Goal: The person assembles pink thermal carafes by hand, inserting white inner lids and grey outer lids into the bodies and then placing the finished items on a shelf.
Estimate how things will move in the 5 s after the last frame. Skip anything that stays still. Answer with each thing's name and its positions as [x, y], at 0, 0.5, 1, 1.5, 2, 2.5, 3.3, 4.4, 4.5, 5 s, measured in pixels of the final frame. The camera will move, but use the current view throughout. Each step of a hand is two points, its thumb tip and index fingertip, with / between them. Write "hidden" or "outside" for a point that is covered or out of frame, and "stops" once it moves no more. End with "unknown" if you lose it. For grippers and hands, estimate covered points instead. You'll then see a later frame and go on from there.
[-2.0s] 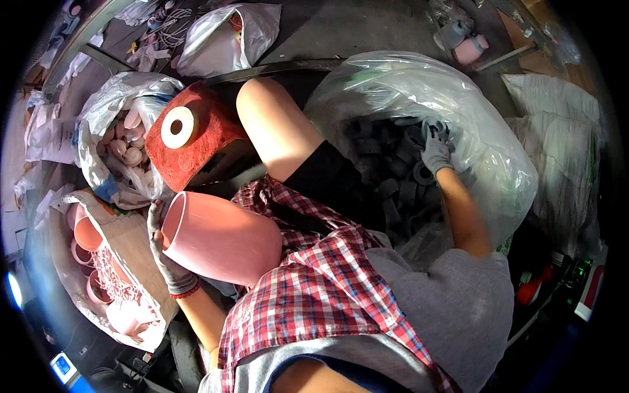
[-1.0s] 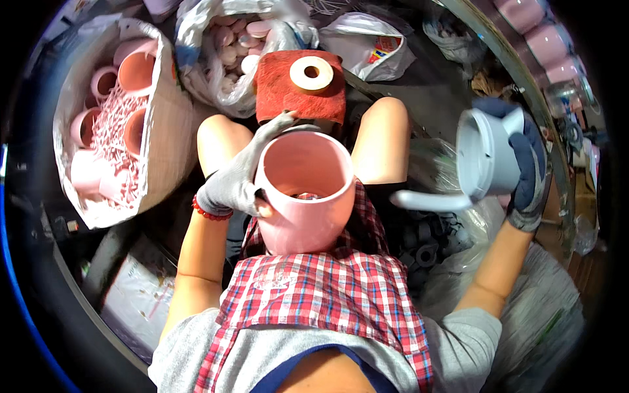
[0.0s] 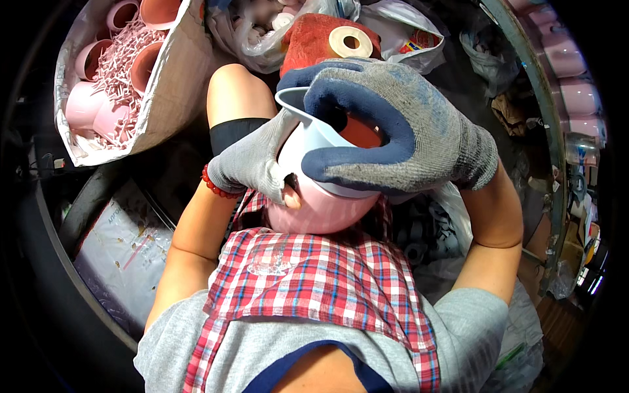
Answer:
pink carafe body: [319, 198] [315, 209] [307, 218] [291, 167] [325, 39] [330, 55] [286, 65] hidden hidden hidden
grey carafe top with spout and handle: [329, 145] [340, 147] [268, 194] [274, 60] outside outside outside hidden hidden hidden
cream ring-shaped block: [351, 43] [351, 43] [351, 43] [351, 43] [385, 31] outside [347, 40] [355, 54] stops
left hand: [294, 213]/[328, 119] [293, 220]/[328, 122] [282, 220]/[315, 113] [254, 143]/[240, 47] [331, 24]/outside [338, 48]/outside [252, 51]/[239, 9] [322, 96]/[327, 92] [323, 98]/[328, 93] [322, 100]/[329, 102]
right hand: [329, 168]/[312, 106] [324, 179]/[316, 130] [300, 190]/[286, 136] [354, 23]/[362, 5] [372, 35]/[393, 18] outside [343, 50]/[359, 26] unknown

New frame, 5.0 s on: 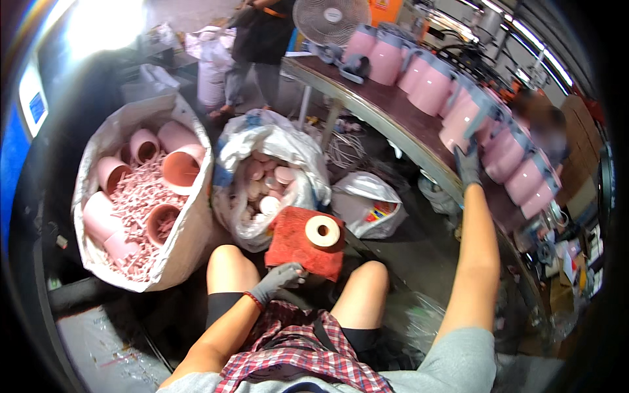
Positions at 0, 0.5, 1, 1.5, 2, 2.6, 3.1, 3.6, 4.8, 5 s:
left hand: [296, 271]/[301, 272] [300, 311]/[292, 305] stops
right hand: [453, 145]/[469, 134] [468, 172]/[478, 175] [468, 172]/[476, 175] [469, 174]/[477, 177] [467, 173]/[476, 175] [468, 173]/[474, 177] [467, 173]/[476, 174] [465, 172]/[474, 173] [470, 175]/[477, 176] [464, 174]/[473, 174]

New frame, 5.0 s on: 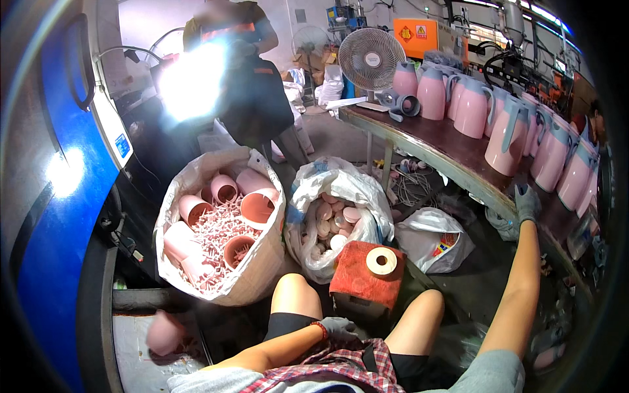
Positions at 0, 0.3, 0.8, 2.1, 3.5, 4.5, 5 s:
pink carafe body: [164, 334] [164, 334] [164, 334] [164, 334] [235, 325] [299, 358] [276, 358]
left hand: [355, 338]/[351, 332] [357, 336]/[351, 330] [356, 337]/[349, 331] [187, 306]/[170, 298] [269, 327]/[249, 312] [299, 349]/[299, 340] [301, 330]/[310, 318]
right hand: [516, 187]/[526, 186] [517, 186]/[525, 188] [517, 186]/[527, 185] [535, 165]/[541, 168] [287, 306]/[257, 268] [307, 325]/[314, 306] [313, 349]/[318, 330]

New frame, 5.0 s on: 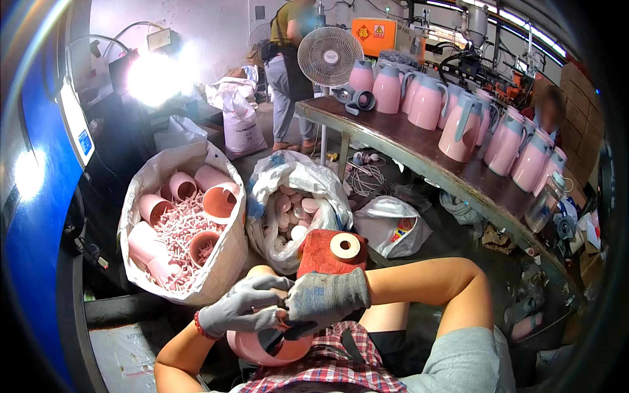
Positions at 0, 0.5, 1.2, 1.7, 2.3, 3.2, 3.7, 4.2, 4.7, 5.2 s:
pink carafe body: [267, 342] [227, 321] [293, 329] [296, 335] [275, 334] [303, 324] [317, 335] [320, 357] stops
grey carafe top with spout and handle: hidden hidden hidden hidden hidden [445, 309] [362, 263] [315, 303] [314, 307] [316, 308]
left hand: [281, 316]/[286, 304] [198, 290]/[204, 287] [266, 283]/[281, 278] [235, 268]/[267, 273] [247, 341]/[248, 275] [274, 324]/[278, 265] [287, 358]/[287, 284] [295, 360]/[295, 290] [293, 363]/[298, 295] [294, 364]/[297, 295]
right hand: [294, 335]/[295, 316] [419, 212]/[411, 204] [425, 282]/[418, 271] [437, 374]/[442, 375] [438, 380]/[448, 379] [469, 322]/[474, 312] [410, 258]/[402, 242] [368, 299]/[359, 278] [363, 302]/[355, 282] [363, 304]/[350, 290]

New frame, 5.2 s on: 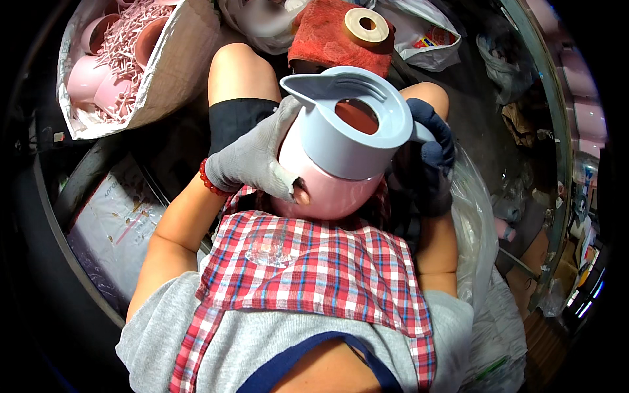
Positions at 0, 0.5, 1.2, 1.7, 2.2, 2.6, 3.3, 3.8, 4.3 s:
cream ring-shaped block: [366, 26] [366, 26] [370, 27] hidden outside outside [360, 30] stops
pink carafe body: [327, 185] [325, 186] [307, 56] [338, 40] [345, 38] [299, 35] outside [417, 3] outside
grey carafe top with spout and handle: [352, 120] [338, 114] outside outside [355, 7] outside outside outside outside
left hand: [304, 216]/[325, 90] [327, 174]/[336, 60] [277, 37]/outside [364, 26]/outside [351, 42]/outside [283, 25]/outside outside outside outside
right hand: [429, 148]/[409, 112] [418, 136]/[399, 96] [343, 45]/[363, 11] unknown

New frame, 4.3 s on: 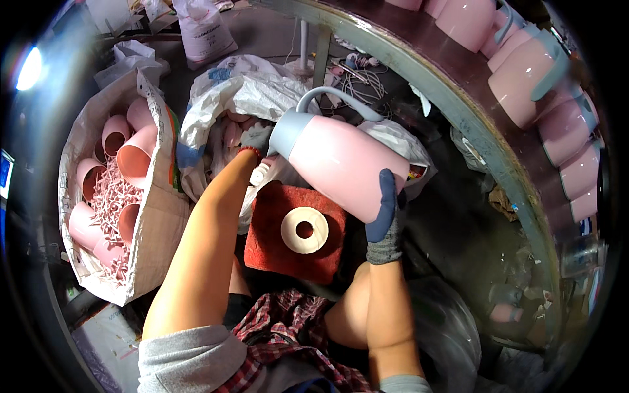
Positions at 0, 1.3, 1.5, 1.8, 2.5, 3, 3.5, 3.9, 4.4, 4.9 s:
pink carafe body: [349, 167] [338, 284] [270, 349] outside [270, 372] outside [524, 149] [585, 168] [577, 150] hidden
grey carafe top with spout and handle: [290, 134] [244, 265] [221, 333] [99, 353] [255, 392] outside hidden hidden hidden hidden
pink round carafe lid: hidden [219, 267] [194, 347] [117, 243] [139, 300] [167, 345] hidden hidden hidden hidden
pink carafe body: hidden [109, 388] [109, 388] [109, 388] [109, 388] [109, 388] [109, 388] [109, 388] [136, 352] [136, 347]
left hand: [273, 140]/[270, 130] [196, 237]/[221, 224] [219, 359]/[184, 317] [102, 250]/[122, 210] outside [192, 350]/[181, 346] [98, 240]/[83, 225] [89, 291]/[88, 290] [147, 317]/[141, 316] [129, 355]/[109, 349]
right hand: [382, 179]/[380, 168] [383, 322]/[395, 293] [345, 296]/[363, 266] [344, 361]/[381, 282] [312, 268]/[296, 244] [269, 365]/[261, 326] unknown

